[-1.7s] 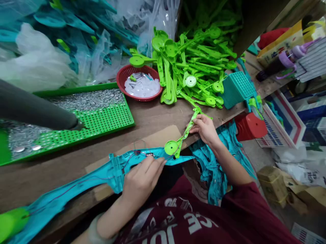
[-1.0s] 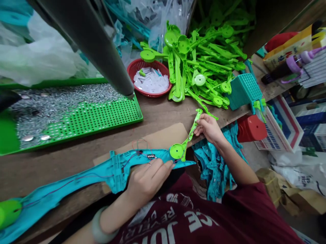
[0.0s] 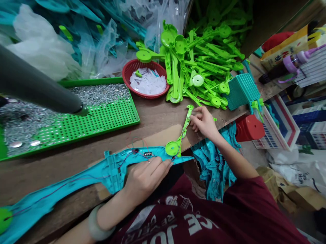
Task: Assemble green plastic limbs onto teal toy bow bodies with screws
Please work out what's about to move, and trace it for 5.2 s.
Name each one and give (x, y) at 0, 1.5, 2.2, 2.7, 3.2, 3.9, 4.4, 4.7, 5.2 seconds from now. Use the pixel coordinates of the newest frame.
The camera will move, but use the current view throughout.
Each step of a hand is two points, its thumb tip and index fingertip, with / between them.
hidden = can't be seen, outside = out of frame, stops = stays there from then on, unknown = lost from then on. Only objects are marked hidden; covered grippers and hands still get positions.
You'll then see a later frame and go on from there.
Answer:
teal toy bow body: (113, 171) (111, 168) (105, 170) (105, 169) (113, 183) (106, 176) (94, 178) (105, 173) (105, 173)
green ribbed limb half: (183, 134) (180, 127) (181, 124) (180, 128) stops
left hand: (168, 164)/(168, 165) (167, 156)/(166, 160) (158, 149)/(155, 157) (155, 149)/(151, 155) (152, 153)/(150, 158) (149, 146)/(149, 152) (158, 167)/(160, 152) (161, 163)/(163, 154) (163, 163)/(160, 153)
right hand: (190, 117)/(194, 114) (176, 142)/(178, 144) (173, 139)/(174, 141) (169, 157)/(164, 150) (169, 158)/(168, 154) (160, 161)/(159, 158) (164, 163)/(161, 157) (161, 17)/(154, 20) (201, 53)/(196, 55)

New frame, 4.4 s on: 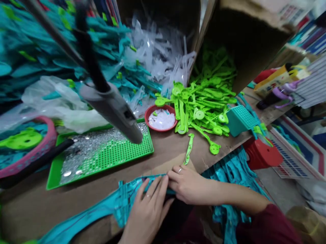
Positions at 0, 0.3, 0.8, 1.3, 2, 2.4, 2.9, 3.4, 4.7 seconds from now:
green ribbed limb half: (187, 156) (186, 165) stops
clear plastic blade insert: hidden hidden (183, 107) (214, 149) (210, 162) (191, 159) (188, 157) (193, 161) (193, 161)
green limb piece with round end: (205, 136) (205, 136) (205, 136) (205, 136) (205, 136) (205, 136) (205, 136) (196, 127) hidden
left hand: (168, 196)/(170, 181) (171, 193)/(173, 183) (173, 193)/(170, 182) (192, 170)/(188, 156) (181, 194)/(177, 175) (181, 190)/(177, 173) (179, 190)/(185, 176) (173, 189)/(188, 176) unknown
right hand: (174, 192)/(171, 186) (172, 82)/(168, 83) (196, 112)/(195, 105) (201, 161)/(201, 148) (202, 159)/(199, 159) (192, 160)/(196, 159) (186, 161)/(192, 157) (201, 132)/(199, 132) (206, 81)/(202, 82)

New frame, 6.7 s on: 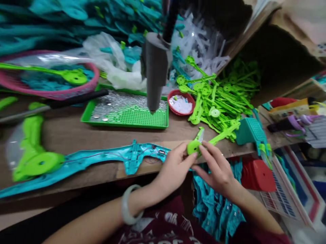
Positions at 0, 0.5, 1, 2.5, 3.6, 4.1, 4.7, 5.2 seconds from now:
green limb cover with disc: (214, 140) (212, 131) (192, 144) (195, 143) (182, 158) stops
left hand: (197, 153)/(199, 150) (184, 163)/(187, 148) (179, 165)/(180, 152) (195, 151)/(192, 153) (89, 184)/(107, 180) (107, 213)/(107, 214) (92, 224)/(98, 224) (76, 103)/(83, 98)
right hand: (196, 163)/(199, 146) (196, 155)/(201, 138) (181, 168)/(187, 157) (205, 127)/(200, 130) (27, 93)/(37, 103) (4, 92)/outside outside (55, 118)/(54, 114)

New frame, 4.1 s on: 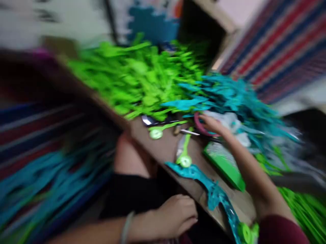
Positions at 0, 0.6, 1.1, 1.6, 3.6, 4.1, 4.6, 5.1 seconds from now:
bunch of small teal clips: hidden hidden (214, 151) (206, 147) (221, 154) stops
left hand: (198, 223)/(197, 224) (210, 227)/(208, 231) (218, 144)/(226, 146) (218, 142)/(221, 145) (213, 119)/(210, 121) (204, 105)/(204, 110) (206, 106)/(203, 112) (208, 112)/(207, 115)
right hand: (199, 125)/(196, 121) (204, 121)/(208, 123) (226, 155)/(224, 152) (236, 148)/(236, 144) (203, 123)/(201, 125) (203, 125)/(202, 124) (198, 124)/(197, 124) (232, 134)/(233, 136)

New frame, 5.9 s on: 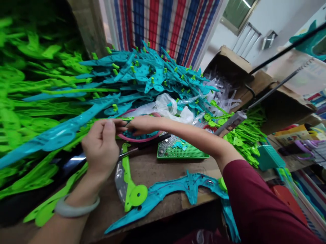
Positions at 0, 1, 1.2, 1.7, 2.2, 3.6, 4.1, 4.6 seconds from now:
teal toy bow body: (191, 185) (191, 185) (191, 185) (191, 185) (191, 185) (191, 185) (194, 176) (193, 178)
few small teal clips: hidden (136, 122) (136, 122) (188, 138) stops
left hand: (112, 120)/(122, 123) (131, 124)/(128, 123) (127, 123)/(125, 122) (138, 129)/(139, 127) (176, 147)/(179, 145) unknown

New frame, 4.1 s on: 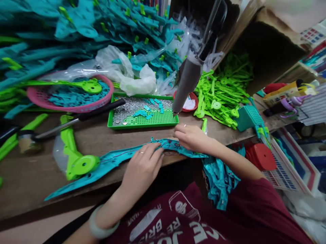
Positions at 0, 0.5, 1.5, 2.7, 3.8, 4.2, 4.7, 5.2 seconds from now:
teal toy bow body: (157, 144) (156, 146) (137, 156) stops
green limb cover with disc: (204, 127) (204, 127) (200, 133) (190, 141) (191, 140) (189, 139) (190, 135) (189, 134)
gray electric screwdriver: (186, 81) (186, 81) (186, 81) (145, 55) (184, 81) (189, 77) (197, 117) hidden
left hand: (162, 155)/(163, 150) (164, 147)/(164, 133) (192, 152)/(195, 144) (181, 159)/(186, 151) (184, 160)/(191, 151) (179, 155)/(186, 146) stops
right hand: (177, 140)/(174, 140) (167, 134)/(168, 137) (204, 123)/(204, 135) (136, 80)/(134, 67) (167, 88)/(170, 85) (174, 84)/(178, 82) (196, 142)/(198, 130) unknown

